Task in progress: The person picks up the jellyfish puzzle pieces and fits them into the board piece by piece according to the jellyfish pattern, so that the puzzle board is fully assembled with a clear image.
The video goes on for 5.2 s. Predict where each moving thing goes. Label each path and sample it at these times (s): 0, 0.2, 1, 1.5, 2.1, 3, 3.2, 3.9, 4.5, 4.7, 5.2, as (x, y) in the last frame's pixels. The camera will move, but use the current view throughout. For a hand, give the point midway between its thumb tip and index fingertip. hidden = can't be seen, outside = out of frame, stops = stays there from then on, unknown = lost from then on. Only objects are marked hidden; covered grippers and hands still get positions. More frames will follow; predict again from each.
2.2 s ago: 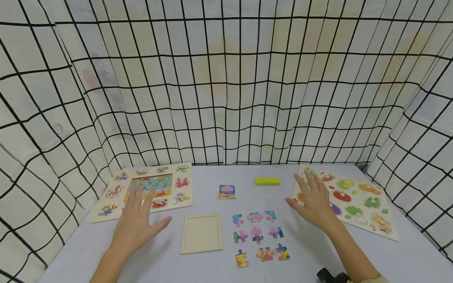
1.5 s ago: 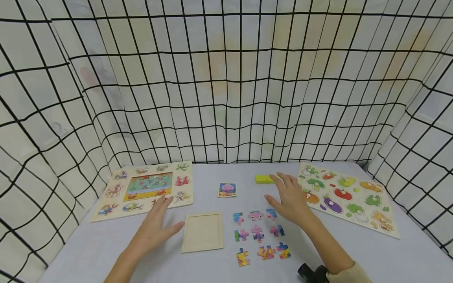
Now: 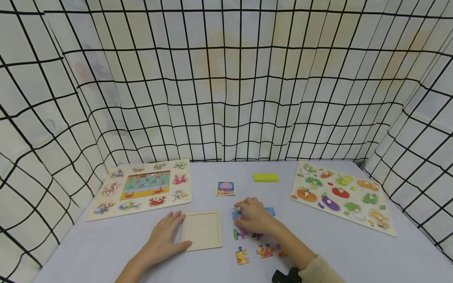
blue and pink corner puzzle piece: (236, 215) (236, 216) (235, 216) (232, 217) (216, 220) (192, 221) stops
right hand: (226, 213) (227, 217) (226, 217) (224, 213) (209, 215) (187, 215) (186, 215) (185, 217) (183, 219) stops

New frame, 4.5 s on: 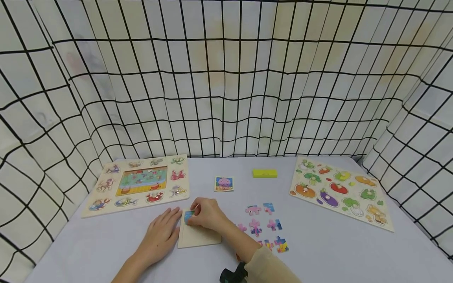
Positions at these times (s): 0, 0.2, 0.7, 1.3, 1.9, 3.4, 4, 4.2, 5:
right hand: (181, 216) (181, 217) (180, 216) (183, 205) (211, 190) (240, 209) (240, 210) (240, 208) (239, 204)

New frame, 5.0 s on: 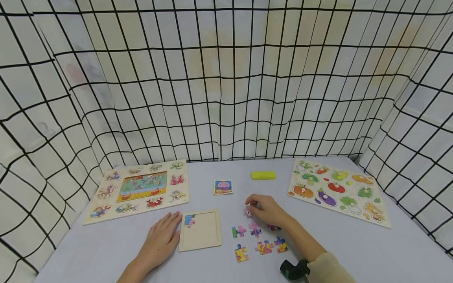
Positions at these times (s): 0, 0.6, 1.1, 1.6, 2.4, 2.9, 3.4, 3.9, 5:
pink jellyfish face puzzle piece: (248, 211) (245, 207) (231, 205) (214, 208) (199, 215) stops
right hand: (238, 206) (233, 202) (220, 201) (204, 205) (189, 210) (189, 212) (189, 212) (188, 210) (190, 219)

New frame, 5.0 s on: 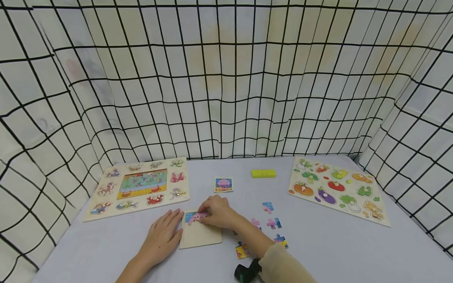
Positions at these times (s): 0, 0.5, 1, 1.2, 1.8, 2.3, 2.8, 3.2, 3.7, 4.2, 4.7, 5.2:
right hand: (190, 216) (188, 217) (188, 217) (188, 216) (195, 204) (215, 196) (236, 196) (248, 196) (255, 201) stops

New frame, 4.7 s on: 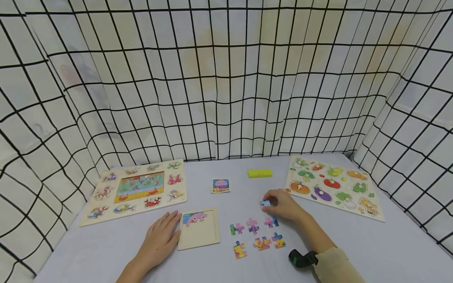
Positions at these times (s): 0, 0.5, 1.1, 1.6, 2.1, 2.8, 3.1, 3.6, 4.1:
blue and pink corner puzzle piece: (265, 204) (264, 208) (262, 206) (252, 203) (233, 203) (210, 209) (207, 214) stops
right hand: (253, 204) (254, 202) (252, 198) (242, 195) (222, 195) (199, 204) (198, 207) (199, 209) (199, 211)

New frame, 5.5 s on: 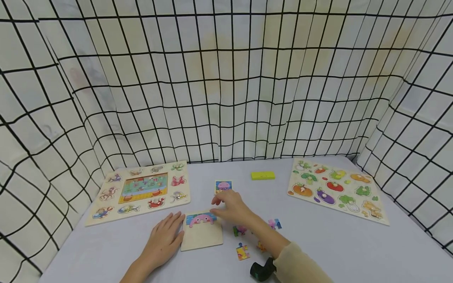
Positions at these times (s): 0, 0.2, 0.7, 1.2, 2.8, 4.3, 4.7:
green and pink edge puzzle piece: (239, 230) (239, 230) (239, 230) (239, 230) (239, 230) (231, 231) (220, 230)
right hand: (203, 208) (208, 209) (219, 218) (226, 226) (228, 229) (219, 226) (209, 226)

